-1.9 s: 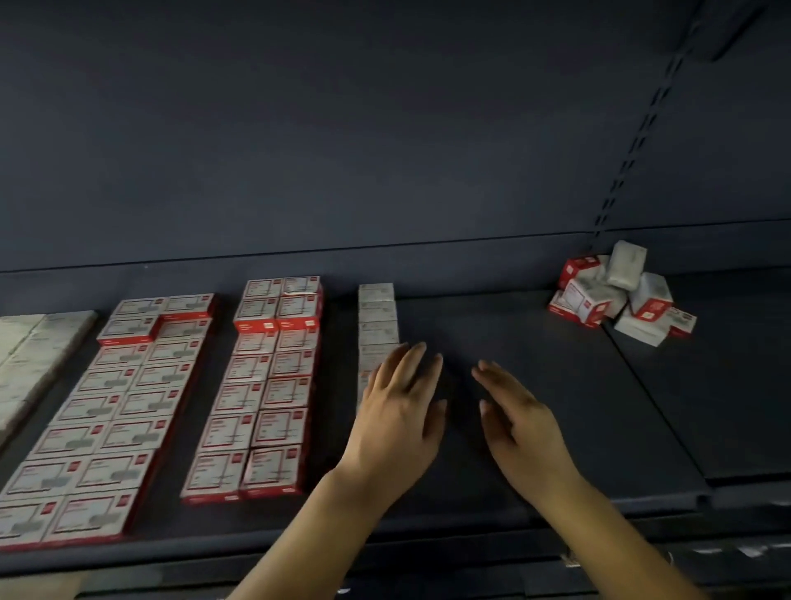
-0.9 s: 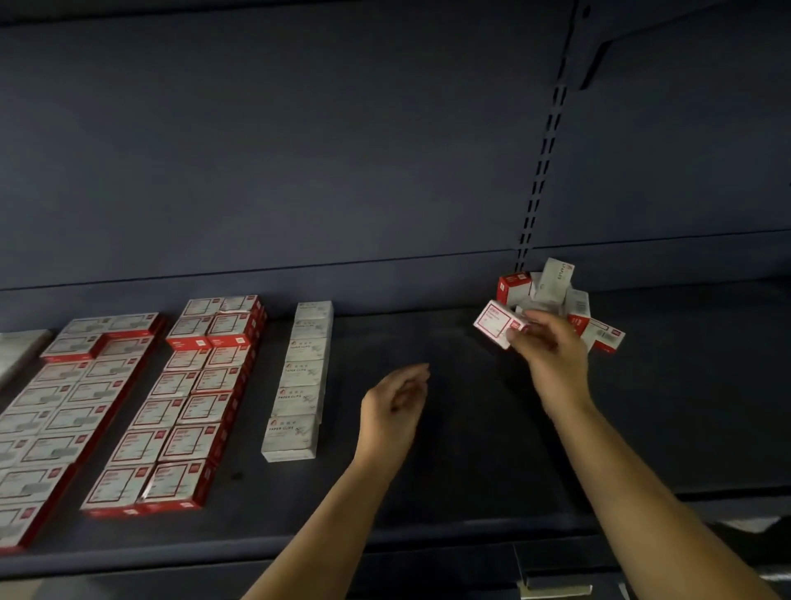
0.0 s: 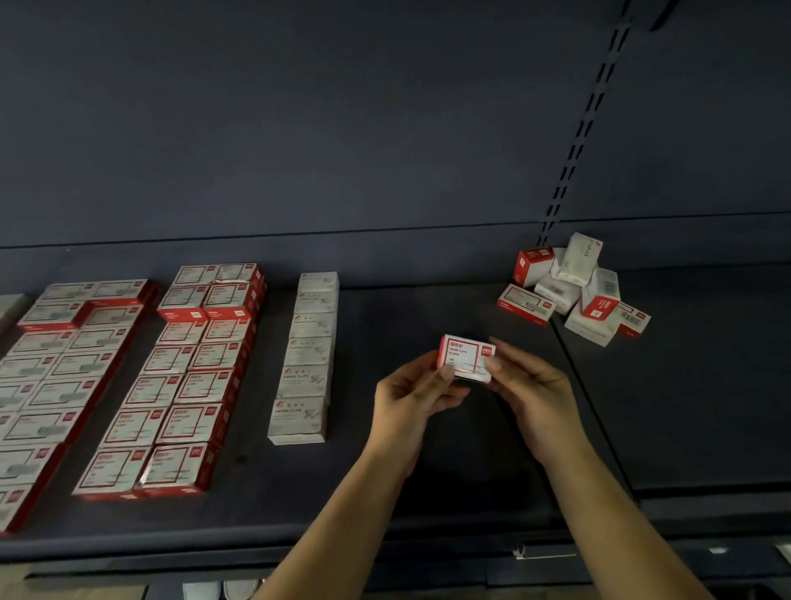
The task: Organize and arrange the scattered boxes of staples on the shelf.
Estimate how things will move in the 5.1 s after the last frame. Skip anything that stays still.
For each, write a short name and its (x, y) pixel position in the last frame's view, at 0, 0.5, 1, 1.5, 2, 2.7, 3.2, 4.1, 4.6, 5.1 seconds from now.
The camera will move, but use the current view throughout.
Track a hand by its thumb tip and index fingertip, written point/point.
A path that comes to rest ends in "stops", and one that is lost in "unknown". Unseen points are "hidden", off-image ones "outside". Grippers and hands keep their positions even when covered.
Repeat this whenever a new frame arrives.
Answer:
small red and white box: (466, 358) (284, 349) (150, 393) (175, 319) stops
flat red and white staple box: (525, 304) (525, 304) (525, 304) (525, 304) (525, 304) (525, 304) (517, 301) (514, 309) (425, 315) (175, 337)
left hand: (451, 368)/(455, 353) (293, 367)/(295, 320) (171, 423)/(183, 362) (185, 332)/(199, 319) (183, 325)/(204, 296) (436, 375)/(441, 345) (454, 346)/(456, 309) (425, 356)/(429, 319) (326, 374)/(334, 348) (91, 373)/(106, 327)
right hand: (493, 362)/(484, 338) (305, 361)/(320, 325) (149, 385)/(139, 362) (167, 352)/(170, 321) (219, 364)/(221, 335) (483, 366)/(484, 332) (526, 313)/(527, 290) (511, 330)/(531, 274) (429, 334)/(449, 267) (199, 359)/(187, 286)

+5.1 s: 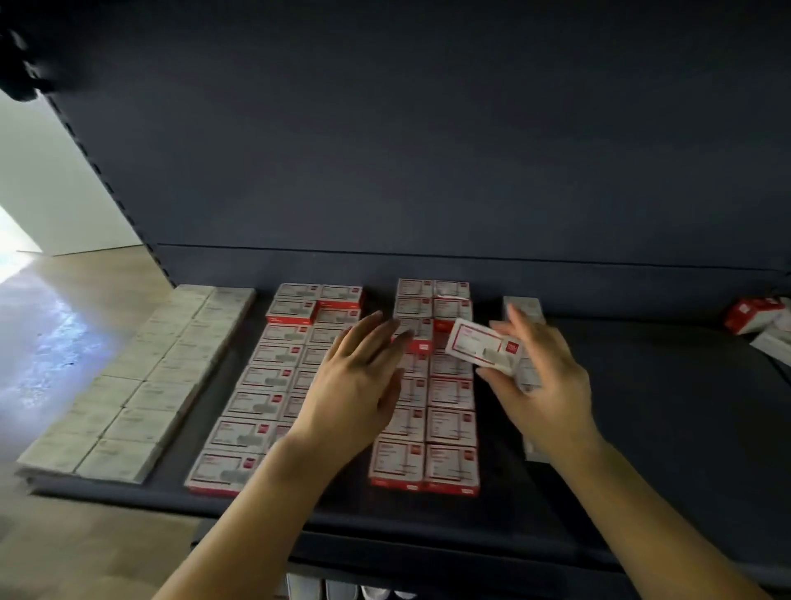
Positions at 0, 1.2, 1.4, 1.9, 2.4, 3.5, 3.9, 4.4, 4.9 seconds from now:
flat red and white staple box: (483, 346) (335, 312) (337, 312) (338, 311) (343, 311) (334, 312) stops
left hand: (402, 369)/(410, 329) (328, 312)/(348, 294) (339, 317)/(351, 305) (339, 313)/(348, 305) (327, 322)/(332, 315) (455, 375)/(469, 321) (631, 408)/(639, 345) (716, 399)/(708, 356) (714, 408)/(694, 388)
right hand: (478, 368)/(508, 302) (345, 369)/(349, 315) (341, 367)/(345, 315) (343, 368)/(351, 324) (362, 389)/(367, 340) (487, 396)/(503, 353) (642, 431)/(662, 388) outside outside

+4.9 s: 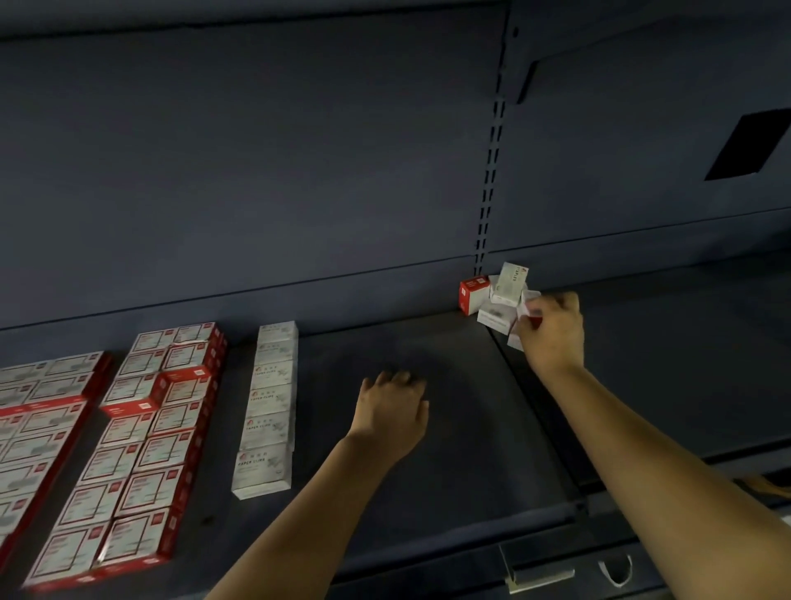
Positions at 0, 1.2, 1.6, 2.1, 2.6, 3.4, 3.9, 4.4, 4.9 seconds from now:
small red and white box: (531, 309) (425, 403) (414, 403) (430, 411) (413, 403) (195, 392) (177, 384) stops
left hand: (426, 391)/(423, 374) (404, 418)/(407, 406) (425, 425)/(412, 404) (415, 415)/(400, 384) (399, 413)/(399, 398) (104, 424)/(106, 397) (104, 418)/(110, 381) (103, 421)/(107, 382) (136, 411)/(129, 366)
right hand: (527, 317)/(529, 311) (446, 395)/(454, 383) (420, 413)/(411, 403) (454, 395)/(419, 401) (433, 401)/(428, 368) (192, 412)/(188, 361) (176, 396)/(178, 369) (171, 397)/(175, 370) (169, 399)/(182, 362)

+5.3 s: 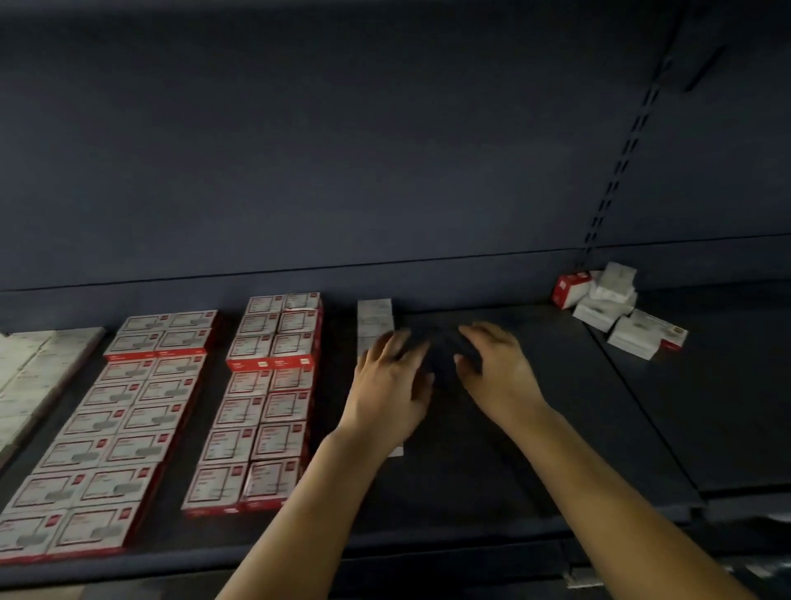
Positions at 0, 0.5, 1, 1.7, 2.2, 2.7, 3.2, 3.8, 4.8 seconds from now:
white paper clip box: (634, 338) (630, 336) (631, 345) (570, 353) (565, 366) (534, 378) (457, 427) (385, 468) (379, 471)
left hand: (431, 368)/(427, 329) (558, 391)/(554, 362) (559, 399)/(560, 379) (599, 390)/(573, 342) (565, 392)/(559, 328) (542, 401)/(519, 337) (458, 444)/(426, 368) (377, 491)/(361, 448) (367, 464)/(367, 427)
right hand: (457, 352)/(460, 320) (638, 353)/(648, 322) (637, 358)/(650, 335) (591, 390)/(581, 350) (636, 377)/(583, 356) (571, 387)/(559, 350) (467, 458)/(460, 403) (386, 489)/(381, 435) (391, 486)/(391, 419)

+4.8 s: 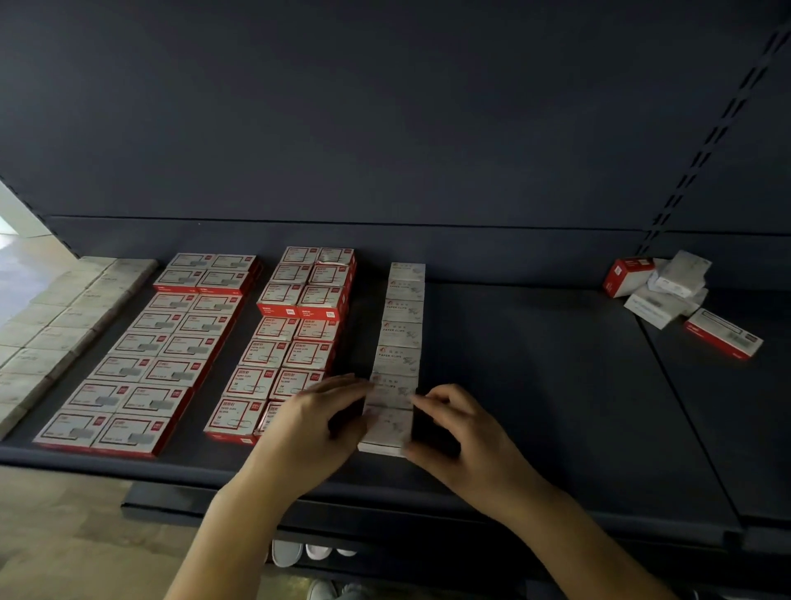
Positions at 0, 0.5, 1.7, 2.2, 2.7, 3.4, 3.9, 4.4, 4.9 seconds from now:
flat red and white staple box: (723, 334) (723, 334) (681, 354) (648, 361) (615, 353) (598, 351) (514, 364) (474, 342) (293, 347)
left hand: (374, 420)/(379, 384) (541, 381)/(542, 347) (589, 377)/(591, 352) (608, 364)/(612, 347) (610, 374)/(593, 348) (553, 364)/(541, 330) (502, 337)/(498, 303) (450, 344)/(443, 316) (290, 341)/(291, 323)
right hand: (393, 445)/(404, 381) (575, 392)/(579, 362) (671, 373)/(708, 329) (632, 391)/(669, 361) (605, 372)/(607, 344) (633, 364)/(610, 346) (552, 361)/(532, 336) (497, 361)/(480, 342) (311, 371)/(330, 317)

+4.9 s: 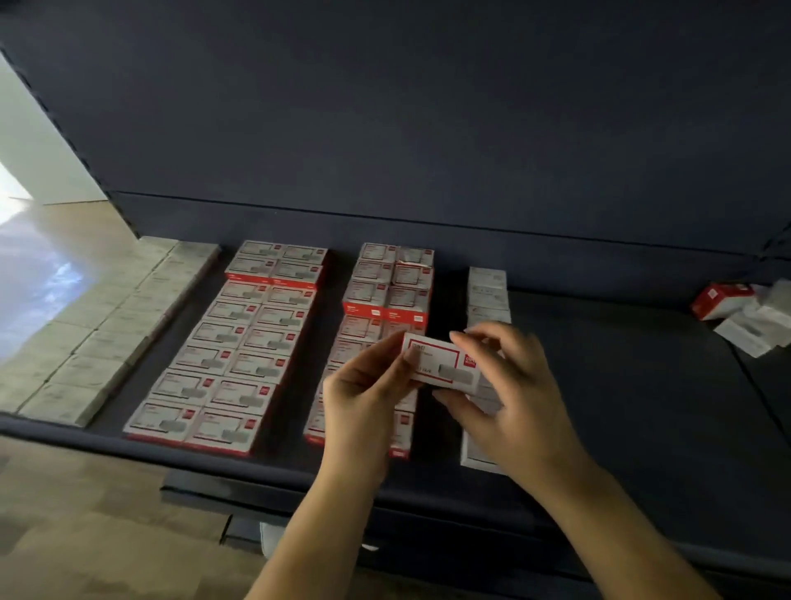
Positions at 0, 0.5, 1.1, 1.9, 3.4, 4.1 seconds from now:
flat red and white staple box: (441, 364) (252, 344) (240, 287) stops
left hand: (418, 353)/(417, 333) (241, 366)/(260, 338) (241, 283)/(260, 276) (232, 289)/(253, 286) (522, 368)/(517, 325) (659, 373)/(657, 354)
right hand: (439, 386)/(451, 329) (241, 365)/(256, 320) (231, 316)/(251, 274) (245, 332)/(263, 293) (545, 387)/(562, 349) outside/(789, 334)

